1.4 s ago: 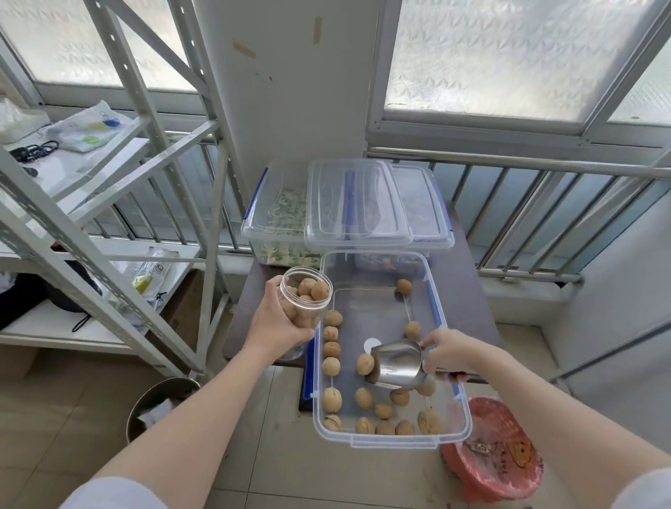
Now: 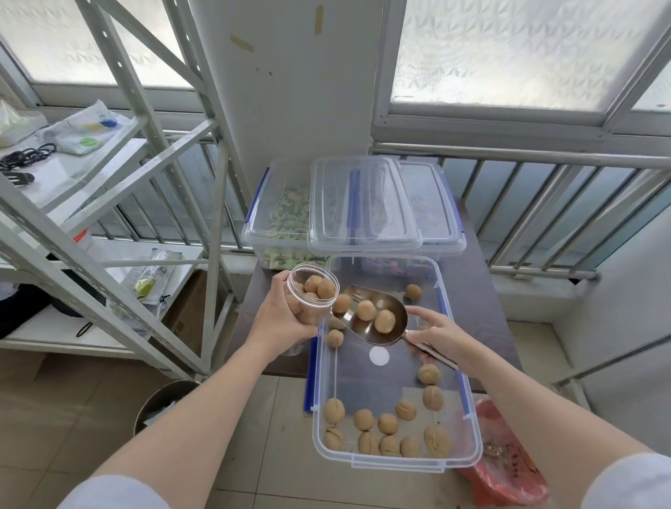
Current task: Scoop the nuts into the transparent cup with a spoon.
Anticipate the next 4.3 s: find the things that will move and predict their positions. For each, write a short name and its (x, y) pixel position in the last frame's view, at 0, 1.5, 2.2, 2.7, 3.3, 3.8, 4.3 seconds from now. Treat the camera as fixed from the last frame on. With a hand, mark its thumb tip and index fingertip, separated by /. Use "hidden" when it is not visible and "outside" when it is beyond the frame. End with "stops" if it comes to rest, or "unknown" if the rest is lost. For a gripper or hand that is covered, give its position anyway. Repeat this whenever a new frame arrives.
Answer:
transparent plastic cup: (310, 297) (346, 269) (339, 264) (342, 259) (326, 266) (265, 300) (274, 295)
metal scoop: (382, 320) (415, 226) (407, 219) (410, 202) (405, 231) (399, 287) (397, 300)
scoopful of walnuts: (365, 311) (363, 239) (352, 232) (346, 235) (329, 239) (262, 272) (267, 278)
left hand: (319, 330)/(299, 275) (354, 300)/(334, 245) (350, 295)/(324, 239) (353, 289)/(327, 237) (343, 293)/(311, 241) (289, 311)/(246, 276) (294, 310)/(257, 279)
right hand: (406, 334)/(398, 310) (460, 225)/(432, 193) (447, 219)/(428, 180) (456, 214)/(445, 177) (440, 255)/(420, 248) (426, 314)/(417, 305) (419, 322)/(411, 305)

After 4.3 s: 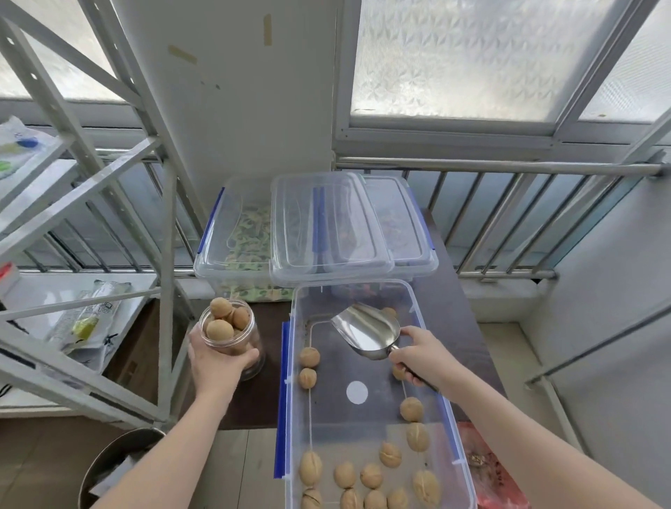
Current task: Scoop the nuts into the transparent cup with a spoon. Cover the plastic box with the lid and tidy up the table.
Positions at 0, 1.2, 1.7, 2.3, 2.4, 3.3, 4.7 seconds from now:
metal scoop: (372, 333) (355, 344) stops
clear plastic box lid: (327, 226) (337, 218) (340, 217) (381, 205) (387, 228) (391, 491) (400, 435)
left hand: (258, 353)/(213, 322) (230, 326)/(228, 303) (260, 307)/(260, 285) (276, 254)/(261, 231) (278, 249)/(255, 235) (286, 376)/(282, 383) (310, 369)/(293, 374)
right hand: (397, 357)/(388, 338) (386, 258)/(395, 259) (376, 247)/(373, 252) (448, 227)/(455, 230) (468, 252)/(481, 255) (429, 377)/(437, 345) (412, 372)/(430, 369)

